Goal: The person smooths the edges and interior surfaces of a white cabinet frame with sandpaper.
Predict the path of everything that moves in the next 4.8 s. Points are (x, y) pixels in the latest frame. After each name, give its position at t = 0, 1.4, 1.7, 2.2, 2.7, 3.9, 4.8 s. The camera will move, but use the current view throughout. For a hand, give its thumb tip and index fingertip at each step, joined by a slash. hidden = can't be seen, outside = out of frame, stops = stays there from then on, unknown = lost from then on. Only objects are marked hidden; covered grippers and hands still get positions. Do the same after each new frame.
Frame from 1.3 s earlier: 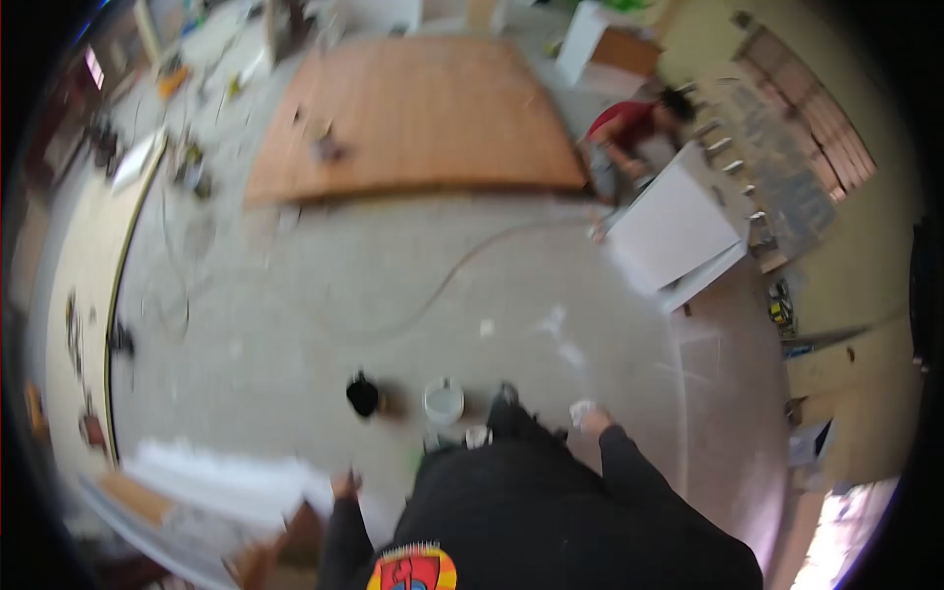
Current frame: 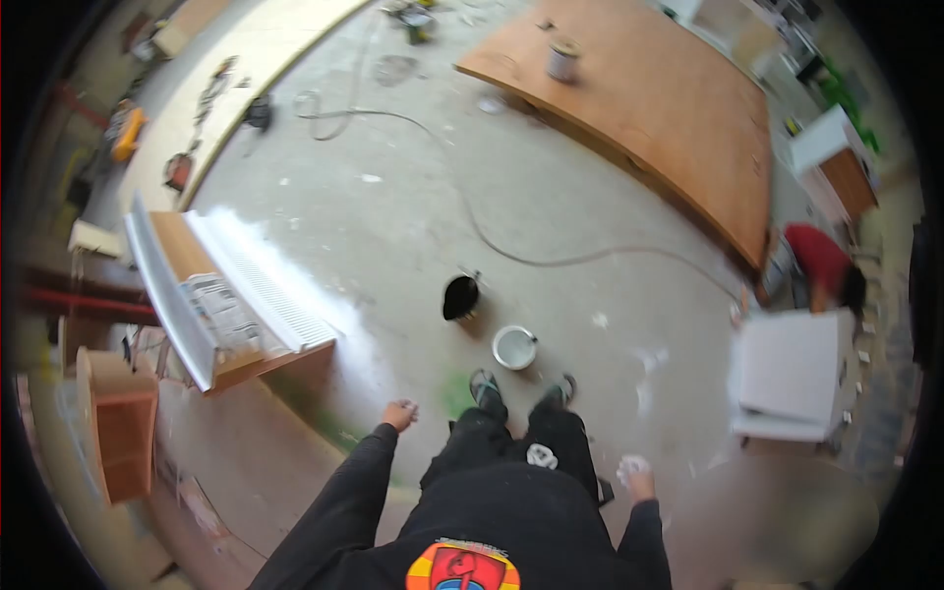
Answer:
left hand: (415, 402)/(413, 404) (510, 358)/(501, 358) (528, 339)/(520, 340) (531, 330)/(523, 331) (521, 337)/(513, 338) (526, 339)/(518, 337) (520, 346)/(512, 345)
right hand: (625, 461)/(623, 460) (639, 462)/(637, 461) (646, 457)/(643, 454) (646, 454)/(643, 453) (639, 453)/(636, 450) (617, 454)/(614, 452) (622, 455)/(619, 454)

